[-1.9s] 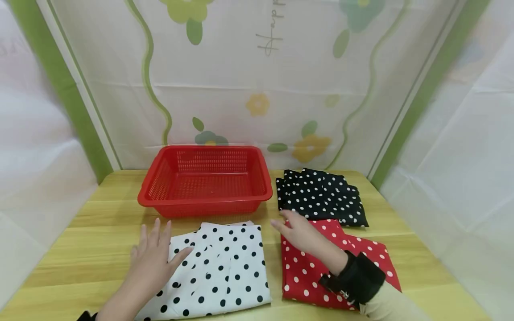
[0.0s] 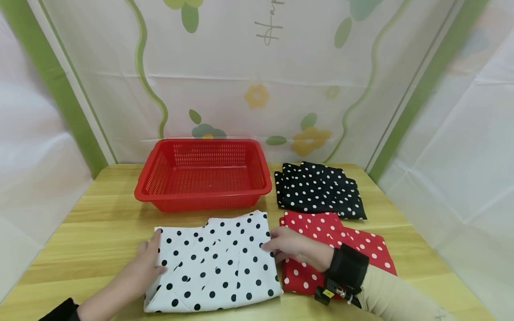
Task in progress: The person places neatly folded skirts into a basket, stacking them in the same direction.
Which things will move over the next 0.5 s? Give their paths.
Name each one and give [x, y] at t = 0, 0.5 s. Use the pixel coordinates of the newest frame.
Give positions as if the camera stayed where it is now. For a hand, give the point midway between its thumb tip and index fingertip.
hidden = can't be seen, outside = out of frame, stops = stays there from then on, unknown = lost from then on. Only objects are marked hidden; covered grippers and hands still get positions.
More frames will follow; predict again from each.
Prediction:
white skirt with black polka dots: [214, 263] [227, 248]
left hand: [160, 249] [167, 231]
right hand: [260, 247] [279, 228]

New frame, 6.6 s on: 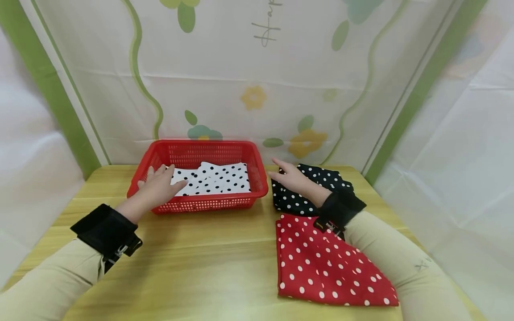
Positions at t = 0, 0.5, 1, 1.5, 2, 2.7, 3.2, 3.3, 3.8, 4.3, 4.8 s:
red skirt with white polka dots: [331, 263] [331, 263] [331, 263] [331, 263] [331, 263] [331, 263] [329, 260] [329, 260] [322, 261] [305, 260] [288, 259]
left hand: [176, 176] [188, 186] [195, 198] [196, 213] [192, 227] [186, 244] [184, 247] unknown
right hand: [270, 165] [278, 179] [284, 192] [288, 206] [294, 216] [299, 242] [298, 248] [298, 248] [292, 249] [274, 249] [257, 250]

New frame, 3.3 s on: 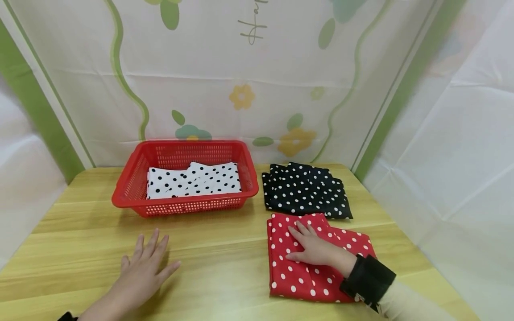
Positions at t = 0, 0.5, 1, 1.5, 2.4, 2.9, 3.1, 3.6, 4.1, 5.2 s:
red skirt with white polka dots: [320, 258] [314, 259] [297, 259] [280, 259] [260, 259] [247, 261] [242, 262] [239, 262] [239, 262] [241, 255]
right hand: [290, 247] [283, 248] [265, 249] [249, 250] [229, 252] [215, 254] [210, 254] [249, 212] [294, 229] [293, 225]

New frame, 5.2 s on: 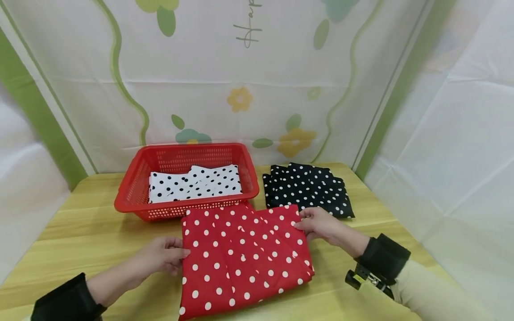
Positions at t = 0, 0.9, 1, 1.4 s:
red skirt with white polka dots: [243, 256] [243, 242] [241, 237] hidden
left hand: [188, 255] [179, 233] [178, 227] unknown
right hand: [294, 225] [301, 205] [300, 200] unknown

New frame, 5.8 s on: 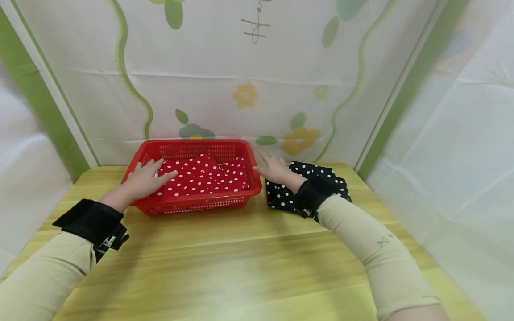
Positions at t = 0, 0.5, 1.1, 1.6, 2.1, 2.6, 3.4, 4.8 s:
black skirt with white polka dots: [308, 187] [308, 187] [308, 187] [308, 187] [308, 187] [308, 187] [308, 190] [309, 214]
left hand: [165, 169] [172, 177] [170, 184] [168, 190] [171, 200] [171, 220] [174, 236] [176, 241]
right hand: [257, 159] [270, 165] [277, 173] [286, 182] [288, 191] [288, 195] [287, 199] [285, 230]

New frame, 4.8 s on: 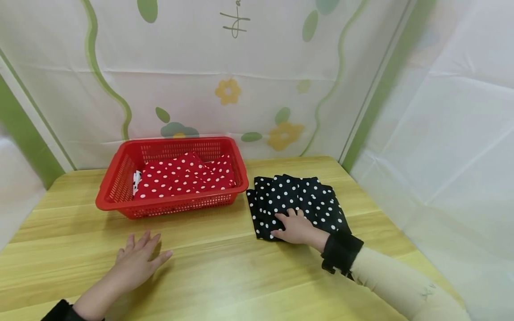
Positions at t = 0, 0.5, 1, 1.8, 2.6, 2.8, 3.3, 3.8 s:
black skirt with white polka dots: [297, 208] [295, 220] [294, 228] [294, 239] [289, 242] [283, 248] [266, 260] [246, 269]
right hand: [274, 226] [273, 240] [271, 251] [270, 265] [297, 237] [292, 243] [275, 254] [253, 262]

